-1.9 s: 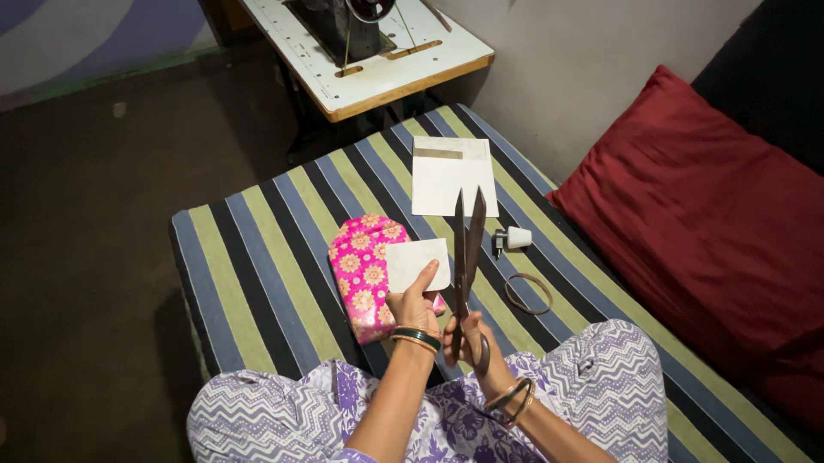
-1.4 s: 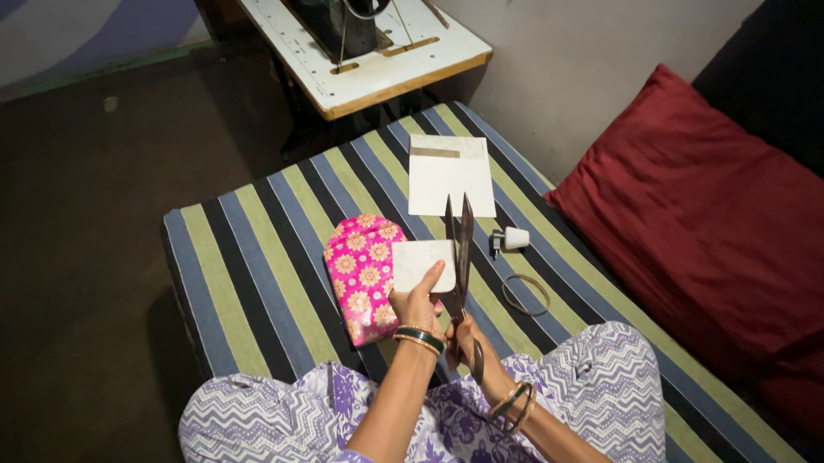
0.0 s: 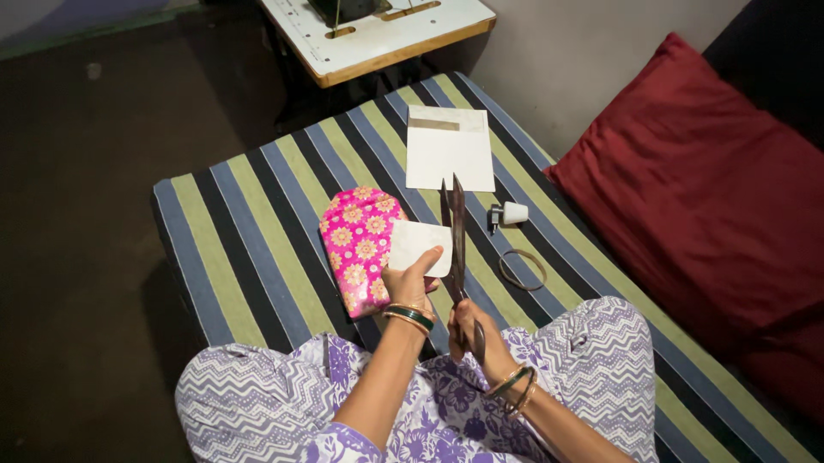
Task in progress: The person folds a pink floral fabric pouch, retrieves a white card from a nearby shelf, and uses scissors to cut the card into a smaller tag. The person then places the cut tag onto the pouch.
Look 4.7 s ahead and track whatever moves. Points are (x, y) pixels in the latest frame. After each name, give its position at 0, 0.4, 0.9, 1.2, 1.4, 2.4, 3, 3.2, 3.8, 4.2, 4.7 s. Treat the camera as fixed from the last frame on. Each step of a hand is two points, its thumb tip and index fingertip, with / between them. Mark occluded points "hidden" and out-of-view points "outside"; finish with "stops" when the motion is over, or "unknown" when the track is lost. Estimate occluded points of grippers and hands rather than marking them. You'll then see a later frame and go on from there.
small white card tag: (420, 248) (414, 255) (416, 260) (415, 264) (414, 266) (416, 249) (421, 252) (420, 253) (418, 254) (419, 257) (416, 265)
large metal scissors: (458, 270) (462, 281) (468, 289) (476, 295) (479, 301) (463, 281) (459, 274) (458, 275) (457, 276) (459, 280) (467, 289)
left hand: (440, 249)/(423, 239) (431, 258)/(423, 247) (431, 267)/(429, 253) (429, 273)/(429, 257) (427, 275)/(426, 259) (430, 253)/(420, 248) (436, 253)/(423, 245) (434, 253)/(423, 245) (432, 255)/(421, 249) (432, 257)/(424, 250) (428, 268)/(421, 260)
right hand: (467, 303)/(453, 328) (475, 315)/(471, 342) (485, 322)/(490, 347) (491, 329)/(500, 351) (495, 330)/(505, 352) (481, 312)/(461, 338) (471, 305)/(458, 334) (471, 305)/(460, 335) (467, 310)/(464, 339) (468, 313)/(470, 341) (482, 323)/(488, 345)

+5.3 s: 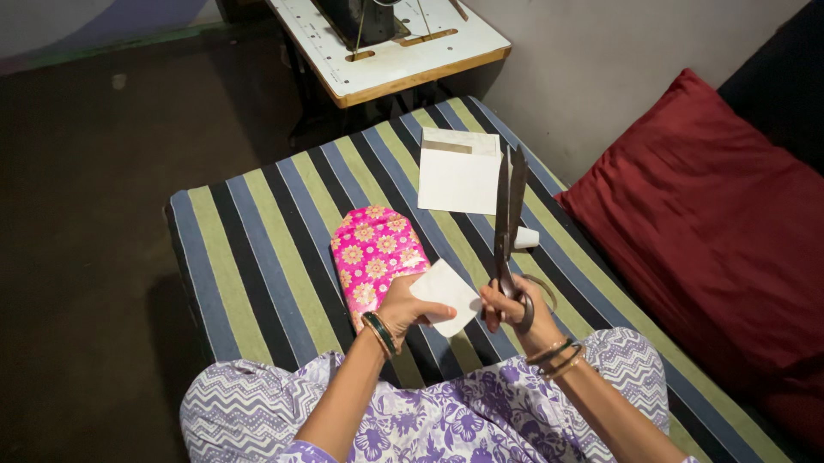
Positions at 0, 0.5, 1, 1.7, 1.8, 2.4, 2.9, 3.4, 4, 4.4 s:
small white card tag: (445, 297) (440, 289) (430, 273) (433, 278) (433, 278) (433, 280) (429, 279) (428, 285) (421, 294) (417, 299)
large metal scissors: (505, 239) (506, 245) (467, 283) (463, 294) (464, 294) (465, 295) (465, 297) (473, 305) (481, 317) (483, 323)
left hand: (451, 311)/(449, 291) (446, 282)/(448, 275) (434, 261)/(434, 258) (436, 265)/(437, 263) (436, 265)/(437, 263) (438, 267)/(439, 265) (435, 266)/(435, 265) (434, 273)/(436, 271) (429, 285)/(432, 282) (425, 292)/(430, 289)
right hand: (482, 290)/(492, 300) (466, 307)/(479, 302) (481, 325)/(466, 343) (468, 329)/(463, 349) (468, 329)/(463, 349) (470, 329)/(469, 353) (470, 334)/(472, 354) (482, 343)/(486, 361) (494, 354)/(504, 369) (503, 360)/(516, 373)

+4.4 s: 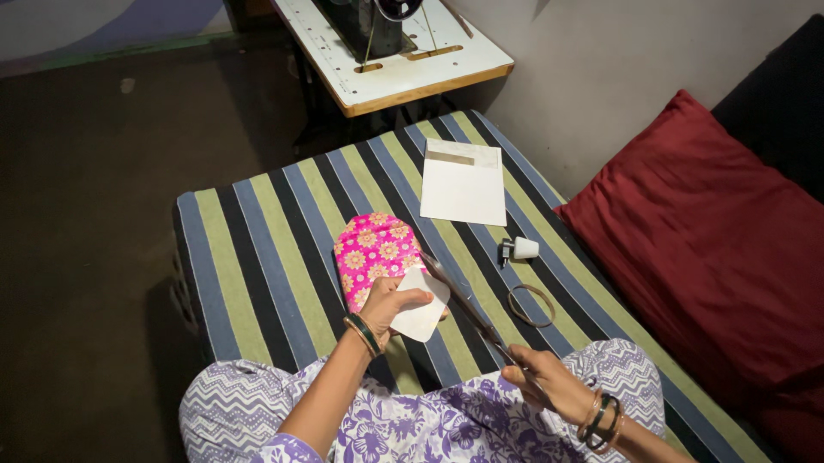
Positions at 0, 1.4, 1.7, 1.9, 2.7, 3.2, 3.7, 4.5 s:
small white card tag: (420, 304) (438, 276) (442, 277) (448, 274) (461, 266) (453, 285) (450, 286) (444, 279)
large metal scissors: (485, 328) (478, 279) (479, 282) (491, 300) stops
left hand: (428, 297)/(432, 295) (416, 267)/(427, 267) (423, 268)/(435, 267) (428, 269)/(437, 270) (415, 258)/(435, 256) (430, 273)/(439, 266) (422, 273)/(430, 271) (407, 274)/(414, 271)
right hand: (502, 367)/(515, 382) (474, 312)/(493, 317) (476, 324)/(492, 321) (479, 273)/(478, 283) (483, 282)/(486, 273) (478, 297)/(477, 292) (476, 299)/(476, 290) (468, 289)/(467, 289)

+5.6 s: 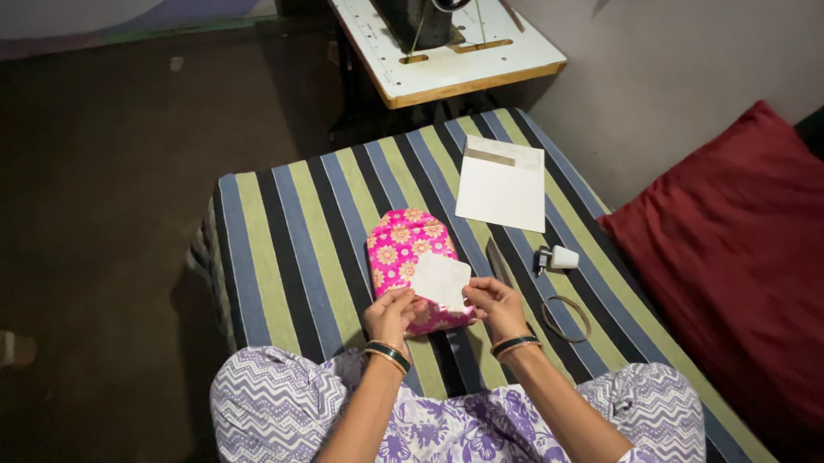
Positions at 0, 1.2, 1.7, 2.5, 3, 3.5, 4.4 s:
small white card tag: (440, 282) (431, 293) (418, 281) (407, 268) stops
pink floral pouch: (412, 270) (421, 290) (426, 304) (422, 296) stops
left hand: (407, 293)/(410, 291) (381, 296)/(376, 289) (383, 296)/(382, 289) (395, 301)/(398, 282) (395, 302)/(397, 284) (397, 303)/(397, 283) (397, 309)/(394, 287)
right hand: (469, 291)/(469, 286) (457, 297)/(455, 292) (444, 278)/(443, 276) (424, 267)/(430, 255) (424, 272)/(425, 255) (430, 277)/(424, 259) (428, 294)/(425, 272)

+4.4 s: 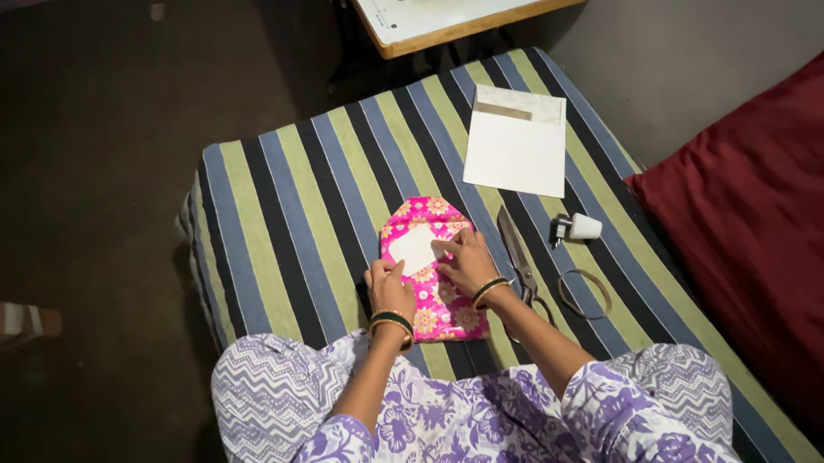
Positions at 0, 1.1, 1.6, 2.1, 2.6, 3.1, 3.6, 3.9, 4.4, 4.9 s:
thin roll of clear tape: (585, 293) hidden (589, 284) (581, 277) (582, 285) (577, 288) (568, 290) (570, 300) (580, 295) (584, 294)
left hand: (407, 286)/(403, 262) (525, 262)/(526, 257) (540, 282)/(544, 275) (536, 272)/(535, 261) (569, 277)/(573, 263) (562, 271)/(561, 263) (546, 271)/(547, 267) (545, 281)/(542, 277) (537, 279)/(534, 276) (533, 271)/(528, 269)
right hand: (440, 270)/(436, 245) (572, 261)/(572, 259) (572, 301)/(581, 289) (586, 295)/(585, 291) (588, 287)/(581, 283) (585, 290)/(578, 288) (566, 309)/(559, 299) (556, 313)/(557, 284) (570, 324)/(569, 282) (581, 321)/(586, 280)

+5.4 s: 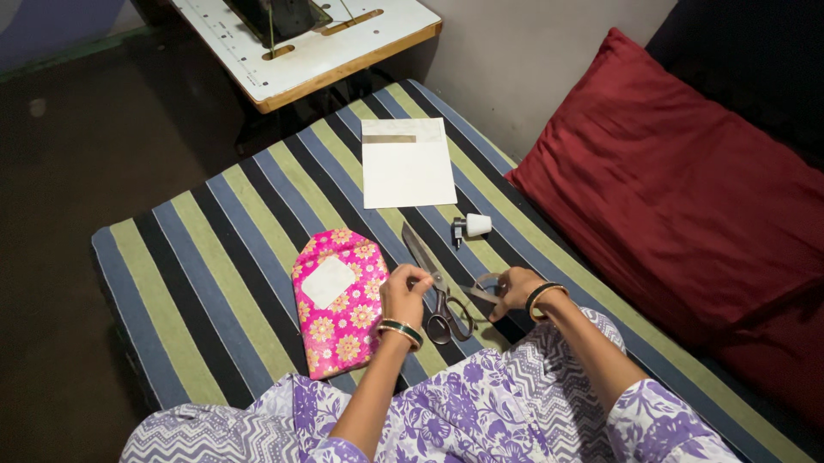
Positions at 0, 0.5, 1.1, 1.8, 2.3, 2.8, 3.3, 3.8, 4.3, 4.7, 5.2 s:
large metal scissors: (438, 282) (438, 282) (438, 282) (438, 282) (438, 283) (443, 290) (466, 248) (468, 255) (460, 303) stops
thin roll of clear tape: (487, 289) (480, 277) (475, 286) (426, 260) (423, 262) (394, 250) (383, 244) (389, 239) (408, 239) (407, 227) (408, 232)
left hand: (430, 281)/(425, 280) (426, 271)/(423, 276) (409, 271)/(411, 284) (385, 248)/(395, 259) (379, 246)/(389, 259) (354, 228)/(365, 242) (344, 226)/(354, 239) (347, 220)/(369, 232) (349, 223)/(386, 233) (341, 226)/(383, 233) (348, 227)/(396, 234)
right hand: (498, 320)/(502, 293) (489, 311)/(488, 270) (482, 316)/(475, 280) (449, 310)/(459, 305) (436, 323)/(453, 309) (436, 308)/(449, 316) (489, 234)/(479, 280) (502, 251)/(490, 303) (489, 301)/(491, 355) (487, 308)/(492, 357) (485, 305)/(488, 349)

